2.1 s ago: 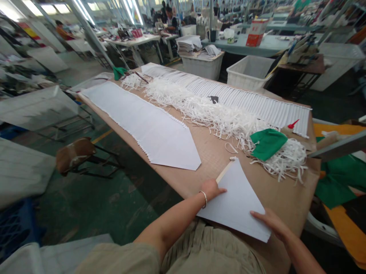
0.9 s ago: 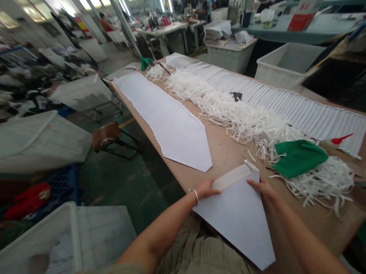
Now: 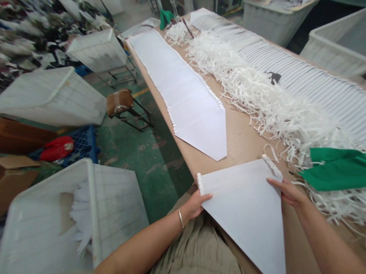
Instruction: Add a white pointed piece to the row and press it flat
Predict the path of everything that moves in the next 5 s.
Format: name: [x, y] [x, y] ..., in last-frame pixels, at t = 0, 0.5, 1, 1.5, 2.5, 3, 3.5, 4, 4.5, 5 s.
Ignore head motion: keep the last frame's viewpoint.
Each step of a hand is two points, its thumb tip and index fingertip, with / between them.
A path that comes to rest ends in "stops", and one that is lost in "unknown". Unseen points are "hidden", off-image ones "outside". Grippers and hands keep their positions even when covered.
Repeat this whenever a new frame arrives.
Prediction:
stack of white pointed fabric pieces: [249, 205] [224, 169] [200, 136] [199, 134] [205, 134] [201, 133] [201, 136] [203, 134] [207, 138] [207, 137]
left hand: [213, 198]/[213, 188] [192, 171]/[193, 166] [174, 135]/[179, 137] [177, 130]/[173, 133] [180, 125]/[178, 132] [180, 126]/[178, 133] [180, 127]/[176, 132] [193, 129]/[197, 121] [194, 130]/[197, 121] [191, 124]/[199, 121]
right hand: [269, 182]/[267, 179] [244, 151]/[245, 150] [218, 119]/[219, 119] [215, 110]/[216, 112] [218, 112]/[219, 111] [201, 120]/[208, 111] [202, 126]/[207, 117] [204, 115]/[205, 117] [208, 139]/[215, 129] [213, 112]/[206, 111]

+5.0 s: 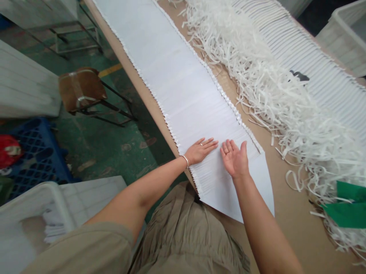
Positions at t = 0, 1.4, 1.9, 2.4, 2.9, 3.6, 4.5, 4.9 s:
stack of white pointed fabric pieces: [237, 181] [241, 194] [247, 198] [249, 199] [251, 199] [255, 204] [260, 219] [264, 217]
left hand: [208, 151]/[218, 147] [209, 152]/[218, 147] [211, 154]/[220, 149] [224, 163]/[229, 157] [223, 163]/[233, 160] [228, 172]/[237, 167] [231, 185]/[241, 179] [234, 187]/[243, 180]
right hand: [248, 148]/[234, 141] [251, 164]/[233, 161] [250, 176]/[242, 171] [235, 184]/[237, 173] [252, 172]/[241, 167] [260, 179]/[249, 175] [269, 195]/[255, 190] [267, 197]/[262, 190]

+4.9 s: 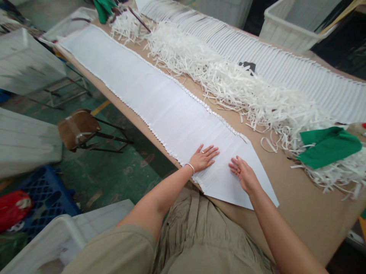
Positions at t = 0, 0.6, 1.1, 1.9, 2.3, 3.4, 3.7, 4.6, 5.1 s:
stack of white pointed fabric pieces: [240, 175] [247, 178] [250, 185] [254, 190] [257, 196] [261, 200] [260, 198] [256, 198] [257, 198]
left hand: [214, 161]/[220, 153] [215, 162]/[220, 153] [220, 172]/[221, 161] [223, 175]/[222, 161] [228, 179]/[229, 166] [240, 189]/[243, 177] [234, 185]/[235, 172] [215, 193]/[212, 182] [214, 194]/[212, 182]
right hand: [236, 157]/[233, 155] [231, 177]/[236, 162] [228, 166]/[229, 153] [256, 194]/[261, 180] [266, 194]/[273, 182] [246, 181]/[250, 167] [248, 180]/[254, 167] [229, 177]/[234, 161] [229, 177]/[234, 162]

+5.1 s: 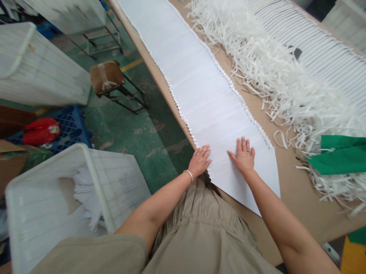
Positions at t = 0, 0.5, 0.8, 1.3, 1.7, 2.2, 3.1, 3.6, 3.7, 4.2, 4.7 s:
left hand: [210, 160]/[211, 151] [208, 153]/[210, 147] [209, 152]/[210, 149] [215, 153]/[216, 141] [222, 165]/[228, 156] [225, 167]/[231, 159] [195, 134]/[193, 124] [191, 122]/[194, 115] [191, 116]/[196, 111] [192, 110]/[200, 106] [192, 109]/[200, 106]
right hand: [230, 151]/[239, 140] [225, 152]/[232, 138] unknown

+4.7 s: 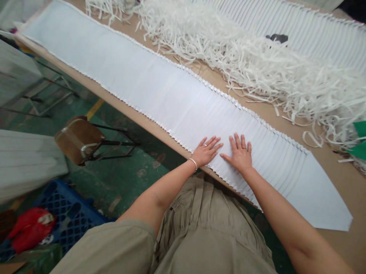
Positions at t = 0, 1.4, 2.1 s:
left hand: [216, 153]/[223, 145] [218, 154]/[223, 145] [231, 160]/[237, 149]
right hand: [225, 153]/[232, 137] [224, 152]/[233, 136] [247, 159]/[257, 147]

